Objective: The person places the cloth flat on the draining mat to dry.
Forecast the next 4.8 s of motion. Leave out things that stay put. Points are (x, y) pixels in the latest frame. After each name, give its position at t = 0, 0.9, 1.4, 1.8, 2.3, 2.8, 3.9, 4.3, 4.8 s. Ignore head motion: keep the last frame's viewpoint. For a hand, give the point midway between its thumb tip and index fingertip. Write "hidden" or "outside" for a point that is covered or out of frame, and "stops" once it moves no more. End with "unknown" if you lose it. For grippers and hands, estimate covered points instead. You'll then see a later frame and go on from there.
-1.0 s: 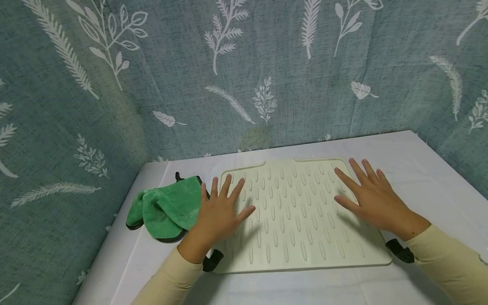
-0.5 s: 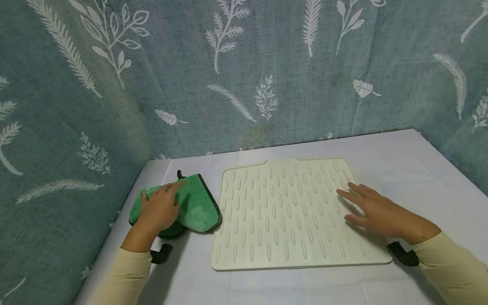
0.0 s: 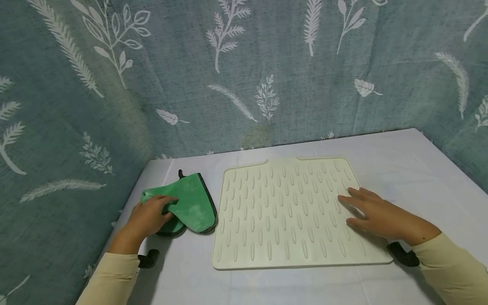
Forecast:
green cloth with black trim: (180, 204) (186, 206) (205, 210) (227, 206) (252, 200) (272, 193) (287, 198) (284, 197) (278, 198)
left hand: (170, 206) (180, 189) (202, 188) (222, 185) (249, 174) (269, 164) (282, 179) (263, 196) (253, 216)

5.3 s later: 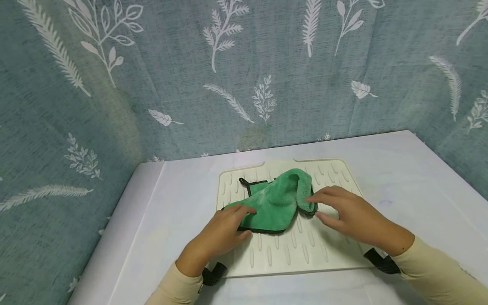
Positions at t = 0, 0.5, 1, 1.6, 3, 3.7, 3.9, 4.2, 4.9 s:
green cloth with black trim: (273, 201) (272, 202) (277, 201) (279, 199) (286, 197) stops
right hand: (305, 208) (294, 209) (309, 205) (317, 195) (328, 175) (327, 188) (325, 189) (322, 189) (312, 194)

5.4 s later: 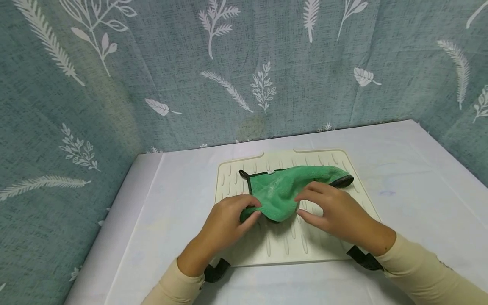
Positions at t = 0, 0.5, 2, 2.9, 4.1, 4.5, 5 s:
left hand: (254, 210) (262, 216) (268, 219) (262, 212) (256, 207) stops
right hand: (290, 206) (280, 218) (290, 209) (296, 194) (300, 188) stops

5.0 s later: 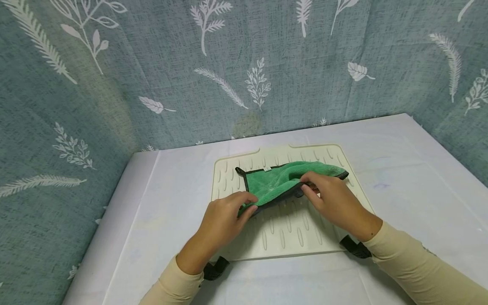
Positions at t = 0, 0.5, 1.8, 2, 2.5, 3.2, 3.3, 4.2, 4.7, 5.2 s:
green cloth with black trim: (284, 180) (283, 181) (283, 186) (283, 185) (283, 186) (283, 192) stops
left hand: (251, 204) (248, 203) (243, 214) (240, 213) (244, 216) (247, 223) (247, 222) (245, 227) (240, 209) (236, 206)
right hand: (294, 185) (291, 189) (294, 195) (295, 197) (297, 206) (296, 217) (295, 216) (301, 216) (302, 212) (304, 203)

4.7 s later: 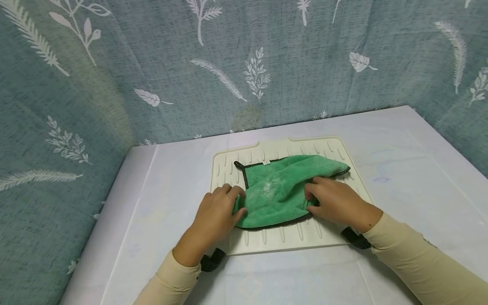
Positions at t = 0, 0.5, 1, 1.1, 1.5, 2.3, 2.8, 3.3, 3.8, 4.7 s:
left hand: (239, 204) (235, 201) (235, 201) (235, 201) (236, 201) (236, 201) (238, 199) (235, 199) (236, 207) (241, 174)
right hand: (302, 207) (304, 198) (304, 198) (303, 198) (303, 197) (314, 208) (305, 207) (300, 219) (305, 225) (305, 227)

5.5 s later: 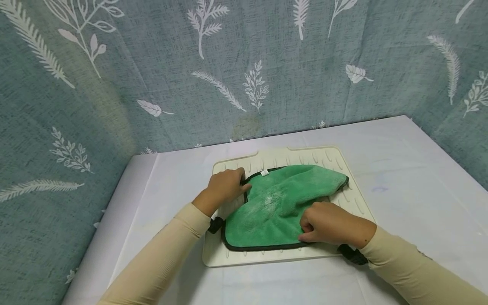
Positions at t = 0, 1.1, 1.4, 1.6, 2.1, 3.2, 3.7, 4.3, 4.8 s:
green cloth with black trim: (278, 204) (274, 201) (270, 200) stops
left hand: (241, 186) (223, 162) (212, 156) (210, 156) (213, 162) (259, 206) (260, 214) (260, 221) (261, 223)

